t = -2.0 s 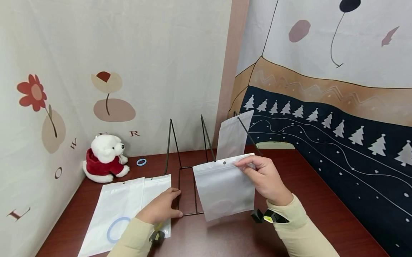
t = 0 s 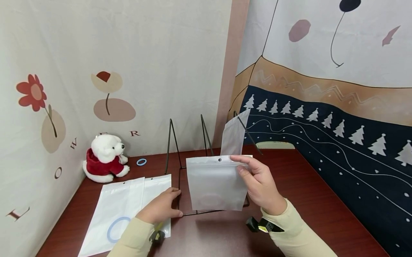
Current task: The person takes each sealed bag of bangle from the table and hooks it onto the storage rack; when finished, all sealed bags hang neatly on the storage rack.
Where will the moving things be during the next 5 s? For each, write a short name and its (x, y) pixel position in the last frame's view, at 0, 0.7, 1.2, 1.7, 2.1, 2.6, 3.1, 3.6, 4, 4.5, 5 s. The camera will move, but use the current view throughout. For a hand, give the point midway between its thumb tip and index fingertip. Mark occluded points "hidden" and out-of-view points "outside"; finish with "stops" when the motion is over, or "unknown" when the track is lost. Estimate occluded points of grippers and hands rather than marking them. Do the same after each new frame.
white sealed bag with pink bangle: (217, 183) (215, 186) (213, 186) (210, 180) (207, 184) (204, 181) (202, 183) (199, 186) (200, 190) (203, 194) (204, 195)
right hand: (229, 163) (226, 167) (225, 165) (220, 170) (216, 180) (212, 184) (209, 188) (205, 198) (207, 200) stops

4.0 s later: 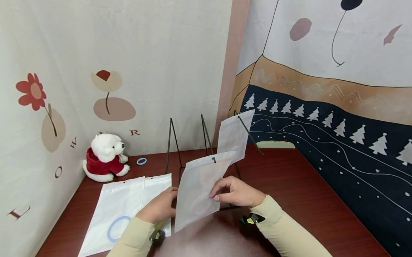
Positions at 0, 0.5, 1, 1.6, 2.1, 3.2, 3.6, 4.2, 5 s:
white sealed bag with pink bangle: (200, 189) (203, 193) (204, 194) (206, 189) (206, 186) (206, 184) (206, 184) (206, 183) (205, 177)
right hand: (208, 199) (208, 199) (209, 198) (211, 196) (211, 193) (213, 193) (213, 193) (208, 186) (209, 189)

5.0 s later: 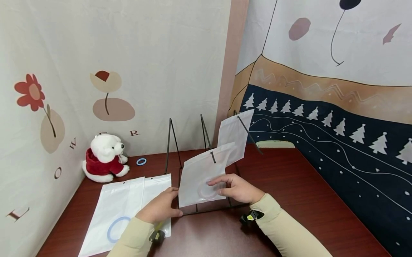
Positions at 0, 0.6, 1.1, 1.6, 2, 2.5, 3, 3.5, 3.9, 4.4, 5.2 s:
white sealed bag with pink bangle: (204, 177) (204, 170) (205, 168) (205, 164) (204, 158) (204, 152) (206, 147) (207, 144) (202, 144) stops
left hand: (175, 203) (175, 203) (175, 204) (175, 203) (176, 203) (176, 203) (175, 203) (175, 203) (175, 203) (175, 202) (119, 184)
right hand: (208, 189) (207, 185) (207, 182) (208, 180) (207, 179) (210, 177) (212, 173) (218, 172) (232, 174) (237, 184) (238, 185)

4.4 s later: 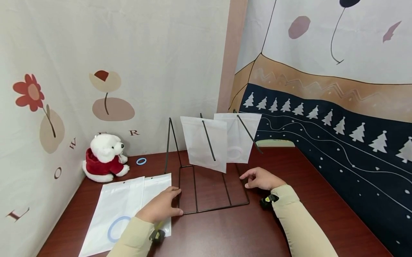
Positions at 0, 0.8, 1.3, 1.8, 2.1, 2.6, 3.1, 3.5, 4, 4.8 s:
left hand: (176, 202) (119, 184) (100, 185) (100, 191) (97, 193) (90, 192) (87, 190) (87, 188) (87, 190) (94, 184)

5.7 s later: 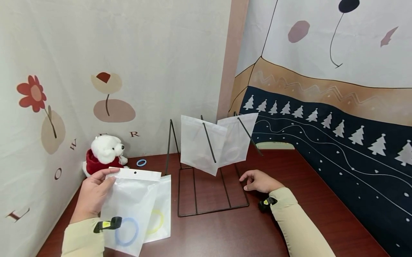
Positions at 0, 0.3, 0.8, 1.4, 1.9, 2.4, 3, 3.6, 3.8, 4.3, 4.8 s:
white sealed bag with blue bangle: (128, 211) (133, 210) (142, 203) (157, 197) (162, 203) (164, 197) (167, 192) (176, 191) (178, 192) (178, 196) (180, 196)
left hand: (110, 173) (114, 172) (119, 170) (131, 171) (133, 178) (133, 179) (138, 173) (149, 182) (150, 185) (158, 192) (167, 203)

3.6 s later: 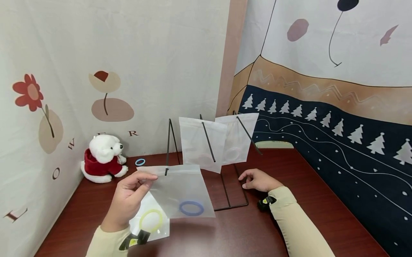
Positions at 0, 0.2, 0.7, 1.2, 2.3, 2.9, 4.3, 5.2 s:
white sealed bag with blue bangle: (175, 191) (176, 191) (177, 195) (179, 196) (178, 190) (179, 185) (176, 182) (176, 181)
left hand: (147, 182) (149, 184) (156, 191) (166, 203) (166, 199) (168, 201) (162, 193) (160, 190)

